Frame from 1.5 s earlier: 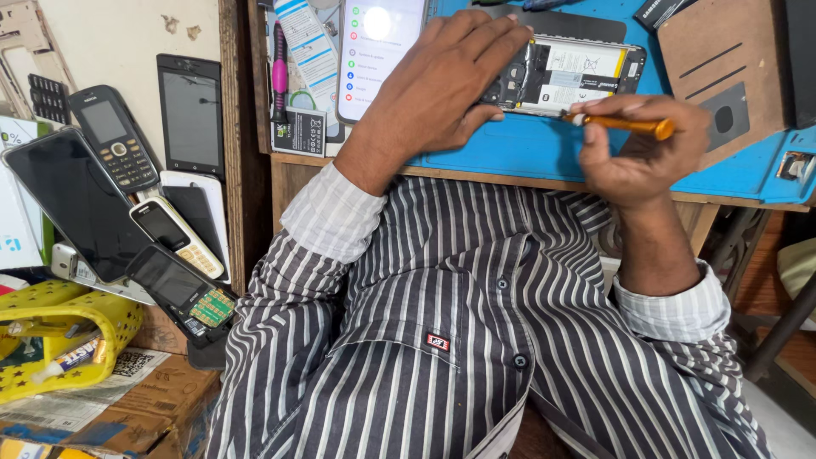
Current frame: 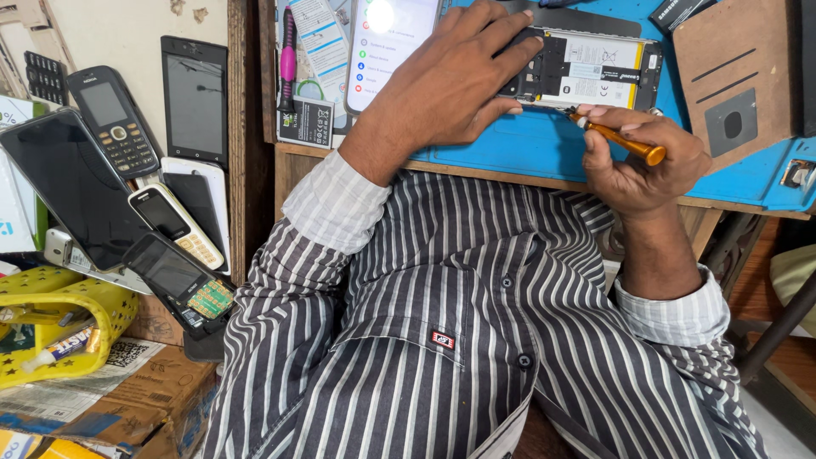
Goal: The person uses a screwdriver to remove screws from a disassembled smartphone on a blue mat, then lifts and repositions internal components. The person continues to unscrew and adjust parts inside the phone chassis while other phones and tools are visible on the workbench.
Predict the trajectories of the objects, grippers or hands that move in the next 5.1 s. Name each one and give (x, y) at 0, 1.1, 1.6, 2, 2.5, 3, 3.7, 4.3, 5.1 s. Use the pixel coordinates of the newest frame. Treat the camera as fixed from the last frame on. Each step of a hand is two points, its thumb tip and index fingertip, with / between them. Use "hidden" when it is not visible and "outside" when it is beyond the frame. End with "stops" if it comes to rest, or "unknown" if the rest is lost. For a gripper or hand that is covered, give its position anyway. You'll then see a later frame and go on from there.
orange precision screwdriver: (615, 136) (685, 115) (645, 116) (647, 117) (631, 118) (634, 119) (731, 110) (650, 162) (614, 133)
opened smartphone with exposed battery: (576, 73) (586, 69) (577, 68) (579, 68) (573, 63) (575, 64) (612, 101) (586, 92) (559, 72)
left hand: (515, 112)/(532, 37) (524, 102)/(545, 45) (513, 75)/(539, 39) (516, 74)/(538, 42) (520, 76)/(543, 38) (525, 76)/(547, 37) (572, 73)/(587, 19) (334, 82)/(370, 52) (379, 136)/(366, 50)
right hand: (588, 129)/(628, 123) (640, 122)/(680, 86) (668, 100)/(646, 69) (674, 96)/(648, 70) (651, 94)/(634, 56) (660, 101)/(645, 70) (661, 111)/(671, 102) (609, 126)/(628, 107) (611, 141)/(602, 98)

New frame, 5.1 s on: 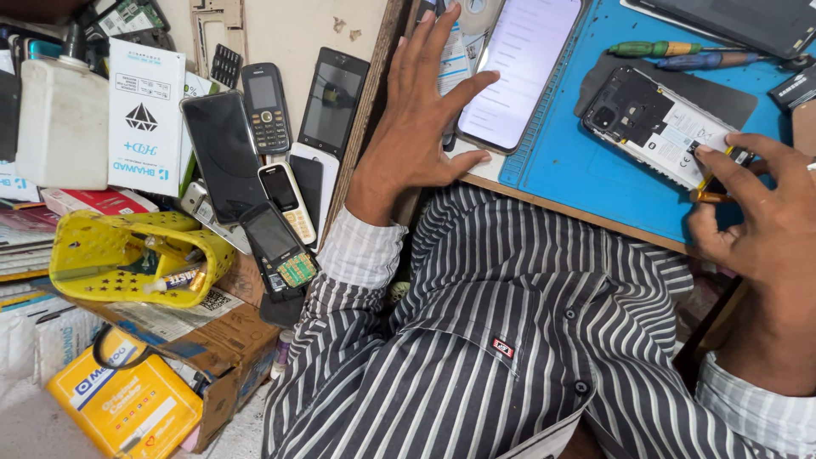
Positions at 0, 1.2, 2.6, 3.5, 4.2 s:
orange precision screwdriver: (714, 196) (738, 206) (681, 222) (683, 219) (687, 217)
opened smartphone with exposed battery: (666, 130) (671, 134) (683, 137) stops
left hand: (484, 156)/(495, 82) (491, 171)/(499, 85) (565, 147)/(540, 19) (569, 145)/(550, 11) (565, 145)/(543, 5)
right hand: (709, 204)/(707, 161) (712, 195)/(734, 157) (645, 220)/(674, 177) (648, 213)/(676, 174) (650, 212)/(679, 173)

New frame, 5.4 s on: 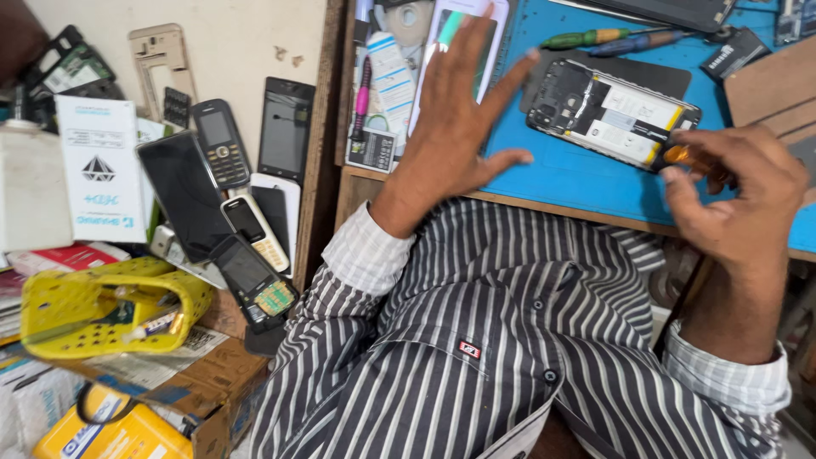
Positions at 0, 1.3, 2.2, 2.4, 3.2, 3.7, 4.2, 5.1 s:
orange precision screwdriver: (691, 157) (774, 132) (745, 124) (727, 133) (705, 136) (701, 131) (698, 133) (712, 131)
opened smartphone with exposed battery: (612, 115) (610, 132) (597, 132) (597, 132) (597, 132) (597, 132) (597, 132) (582, 136)
green and blue screwdriver pair: (612, 41) (612, 41) (612, 41) (641, 38) (525, 50) (359, 77) (410, 45) (438, 65)
left hand: (537, 164)/(533, 53) (594, 176)/(615, 114) (607, 137)/(619, 77) (617, 65)/(623, 16) (528, 70)/(505, 49) (357, 89)/(347, 65) (419, 56)/(399, 34) (634, 184)/(667, 105)
right hand: (675, 169)/(691, 143) (752, 128)/outside (701, 127)/(785, 123) (692, 134)/(778, 131) (674, 136)/(735, 134) (671, 130)/(729, 128) (670, 134)/(729, 128) (673, 138)/(752, 132)

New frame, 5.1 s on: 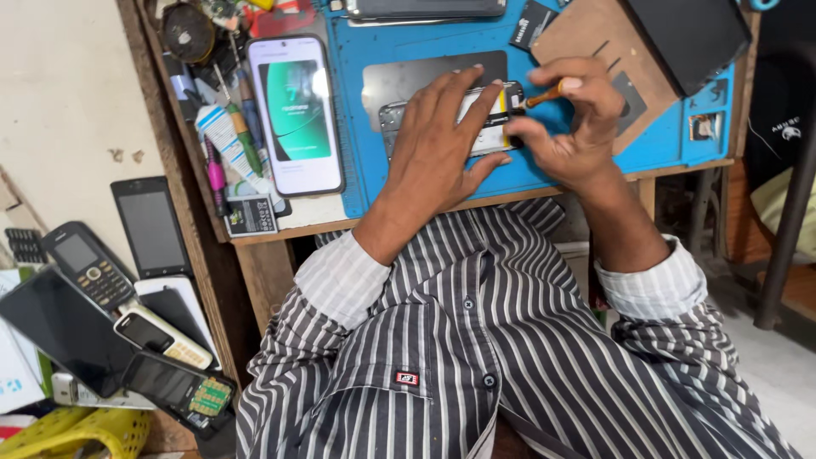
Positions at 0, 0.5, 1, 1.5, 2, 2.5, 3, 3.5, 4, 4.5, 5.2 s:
orange precision screwdriver: (544, 96) (552, 89) (551, 95) (552, 92) (586, 79) (591, 84) (594, 80) (564, 86) (555, 86) (515, 211) (495, 202)
opened smartphone with exposed battery: (456, 125) (460, 124) (462, 119) (462, 124) (461, 124) (458, 123) (444, 126) (451, 120) (449, 122) (445, 225) (429, 231)
left hand: (504, 161)/(499, 84) (507, 159)/(495, 88) (511, 156)/(496, 81) (508, 159)/(496, 85) (524, 126)/(522, 88) (510, 113)/(509, 107) (519, 105)/(514, 98) (488, 126)/(494, 93) (497, 129)/(497, 91) (487, 234)/(491, 204) (478, 230)/(473, 203)
right hand: (520, 110)/(572, 89) (531, 105)/(579, 85) (535, 112)/(578, 89) (535, 106)/(583, 75) (570, 85)/(632, 61) (578, 84)/(634, 65) (578, 86)/(632, 66) (548, 93)/(599, 70) (542, 93)/(587, 72) (501, 221)/(536, 200) (485, 215)/(514, 188)

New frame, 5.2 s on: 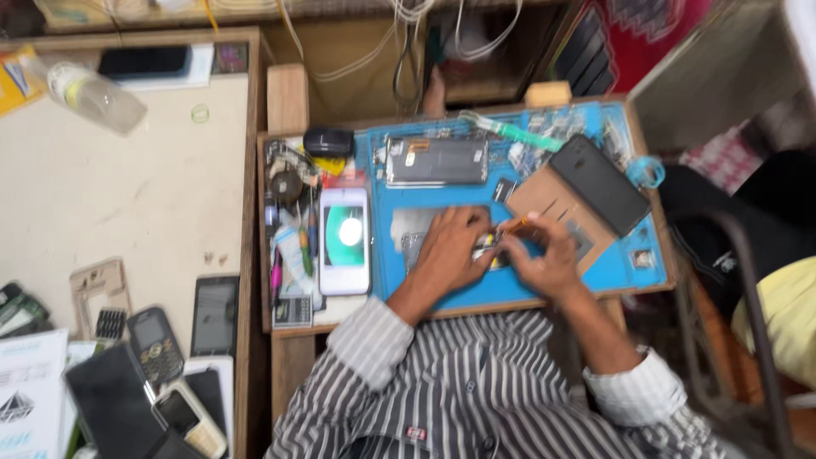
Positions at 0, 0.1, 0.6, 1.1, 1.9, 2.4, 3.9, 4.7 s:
orange precision screwdriver: (514, 226) (532, 188) (580, 104) (577, 94) (576, 93) (568, 95) (559, 103) (579, 100)
opened smartphone with exposed battery: (453, 252) (462, 213) (473, 152) (481, 145) (481, 145) (481, 145) (477, 153) (473, 154)
left hand: (498, 252)/(493, 227) (504, 218)/(501, 188) (525, 160)/(530, 110) (532, 159)/(529, 91) (533, 158)/(526, 91) (535, 154)/(526, 88) (529, 169)/(521, 116) (527, 166)/(520, 116)
right hand: (505, 239)/(531, 214) (520, 199)/(549, 176) (557, 115)/(615, 85) (556, 106)/(608, 81) (554, 104)/(586, 79) (552, 110)/(556, 100) (550, 108)/(588, 83) (565, 101)/(615, 81)

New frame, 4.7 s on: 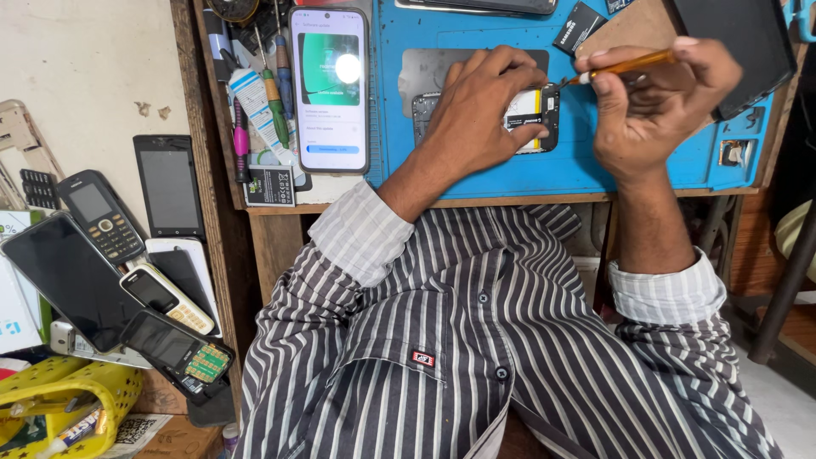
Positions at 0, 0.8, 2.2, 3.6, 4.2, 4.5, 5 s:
orange precision screwdriver: (618, 68) (611, 62) (602, 54) (612, 59) (607, 60) (604, 66) (612, 59)
dark gray phone back cover: (477, 6) (477, 6) hidden (494, 5) (497, 47) (504, 42) (498, 38)
left hand: (543, 140)/(542, 84) (490, 42)/(511, 11) (424, 29)/(503, 23) (451, 29)/outside (465, 89)/(486, 78) (494, 83)/(495, 69) (544, 100)/(552, 69)
right hand: (601, 68)/(667, 47) (586, 64)/(644, 40) (573, 68)/(631, 47) (587, 64)/(645, 43) (585, 67)/(643, 43) (580, 75)/(638, 50) (592, 63)/(654, 41)

